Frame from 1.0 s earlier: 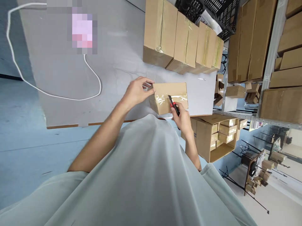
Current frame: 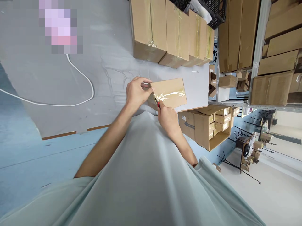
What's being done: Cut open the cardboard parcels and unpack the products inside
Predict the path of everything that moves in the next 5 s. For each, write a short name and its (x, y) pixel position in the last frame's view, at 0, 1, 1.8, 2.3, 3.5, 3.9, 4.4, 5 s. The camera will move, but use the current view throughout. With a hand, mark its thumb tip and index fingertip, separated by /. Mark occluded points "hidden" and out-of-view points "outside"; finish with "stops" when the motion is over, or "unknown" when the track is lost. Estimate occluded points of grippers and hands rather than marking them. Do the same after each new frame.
small brown cardboard parcel: (168, 94) (168, 90) (168, 90) (166, 90) (152, 96) (149, 94) (152, 89) (151, 87)
red and black utility knife: (158, 103) (188, 99) (183, 91) (183, 90) (176, 99) (175, 99) (174, 89) (144, 92)
left hand: (155, 87)/(152, 83) (184, 97)/(186, 90) (183, 95)/(182, 90) (181, 94)/(182, 88) (149, 101)/(150, 92) (135, 102)/(129, 93) (135, 98)/(131, 87) (136, 96)/(132, 86)
right hand: (159, 108)/(159, 103) (187, 100)/(186, 94) (183, 93)/(182, 88) (184, 93)/(184, 89) (171, 94)/(174, 97) (169, 96)/(172, 98) (170, 90)/(170, 88) (144, 95)/(145, 92)

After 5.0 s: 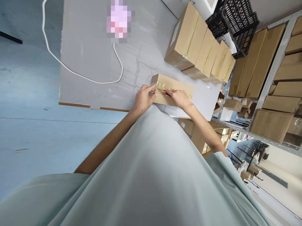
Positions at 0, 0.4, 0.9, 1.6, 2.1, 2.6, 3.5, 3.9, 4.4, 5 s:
small brown cardboard parcel: (172, 90) (172, 90) (172, 90) (171, 93) (167, 91) (179, 100) (182, 100) (183, 102) (183, 100) (185, 97)
red and black utility knife: (166, 93) (167, 90) (179, 93) (213, 109) (206, 105) (202, 102) (181, 108) (179, 111) (189, 117) (214, 112)
left hand: (157, 94)/(157, 85) (156, 94)/(156, 84) (156, 92)/(154, 84) (157, 91)/(153, 84) (143, 89)/(141, 85) (169, 93)/(166, 90) (171, 95)/(172, 91) (173, 93)/(172, 92) (172, 90)/(172, 88) (196, 103)/(197, 101)
right hand: (165, 95)/(165, 93) (168, 92)/(165, 91) (175, 93)/(172, 94) (201, 107)/(199, 107) (187, 98)/(186, 104) (193, 100)/(195, 98) (175, 108)/(174, 104) (175, 114)/(174, 111) (180, 119)/(178, 112) (199, 113)/(198, 107)

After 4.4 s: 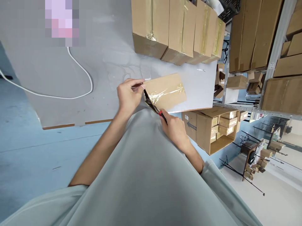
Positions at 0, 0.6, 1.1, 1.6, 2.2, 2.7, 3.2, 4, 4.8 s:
small brown cardboard parcel: (164, 93) (215, 83) (203, 82) (208, 82) (180, 86) (149, 91) (157, 81) (177, 78) (176, 83)
red and black utility knife: (161, 115) (190, 102) (185, 94) (186, 99) (187, 97) (184, 100) stops
left hand: (145, 85)/(146, 81) (182, 93)/(183, 90) (180, 94)/(181, 89) (181, 93)/(181, 90) (160, 99)/(159, 89) (113, 105)/(96, 96) (124, 75)/(127, 80) (140, 111)/(144, 113) (141, 100)/(137, 92)
right hand: (163, 117)/(161, 109) (189, 103)/(188, 97) (184, 96)/(183, 89) (186, 102)/(184, 100) (185, 100)/(187, 96) (166, 85)/(159, 89) (172, 88)/(171, 85) (173, 61)/(174, 60) (166, 96)/(166, 90)

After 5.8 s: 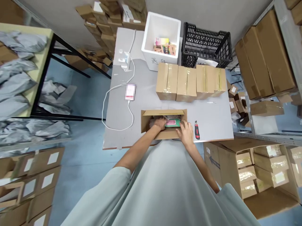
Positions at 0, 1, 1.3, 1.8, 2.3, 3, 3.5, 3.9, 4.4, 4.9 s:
green and pink product box: (172, 122) (164, 130) (150, 137) (95, 155) (86, 158) (43, 151) (100, 142) (151, 147) (219, 162) (234, 169)
left hand: (165, 129)/(167, 120) (167, 126)/(168, 120) (149, 129)/(155, 119) (131, 122)/(124, 97) (130, 106)/(141, 96) (123, 104)/(129, 104) (127, 106)/(131, 99) (149, 112)/(146, 109) (168, 134)/(164, 128) (171, 137)/(175, 133)
right hand: (178, 128)/(178, 123) (178, 126)/(177, 122) (173, 126)/(177, 118) (158, 130)/(166, 114) (155, 129)/(150, 134) (139, 146)/(165, 125) (165, 125)/(161, 127) (182, 124)/(171, 130) (209, 112)/(200, 121) (203, 119)/(199, 110)

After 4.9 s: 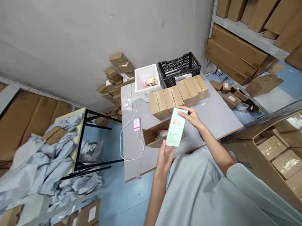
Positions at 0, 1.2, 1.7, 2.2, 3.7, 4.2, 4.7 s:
green and pink product box: (176, 127) (176, 127) (174, 126) (179, 123) (172, 146) (185, 117) (184, 128)
left hand: (164, 139)/(170, 137) (173, 142)/(169, 136) (171, 138)/(168, 130) unknown
right hand: (178, 113)/(176, 108) (174, 115)/(176, 110) (177, 112)/(179, 106) (179, 110)/(178, 103) (168, 157)/(166, 155) (185, 102)/(187, 105) (183, 111)/(180, 117)

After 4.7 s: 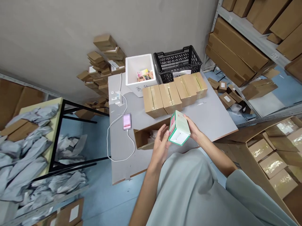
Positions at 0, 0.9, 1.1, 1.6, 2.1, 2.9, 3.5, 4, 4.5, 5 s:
small brown cardboard parcel: (152, 134) (152, 134) (152, 134) (152, 134) (155, 133) outside outside outside outside outside
green and pink product box: (179, 128) (176, 96) (170, 72) (164, 66) (164, 66) hidden hidden hidden hidden hidden
left hand: (168, 130)/(168, 125) (169, 90)/(167, 86) (166, 67)/(162, 61) (135, 106)/(134, 105) (144, 136)/(144, 139) outside outside outside outside outside
right hand: (182, 114)/(178, 119) (176, 89)/(176, 88) (169, 63)/(168, 65) (174, 84)/(174, 87) (174, 127)/(174, 130) outside outside outside (54, 221)/(58, 217) outside

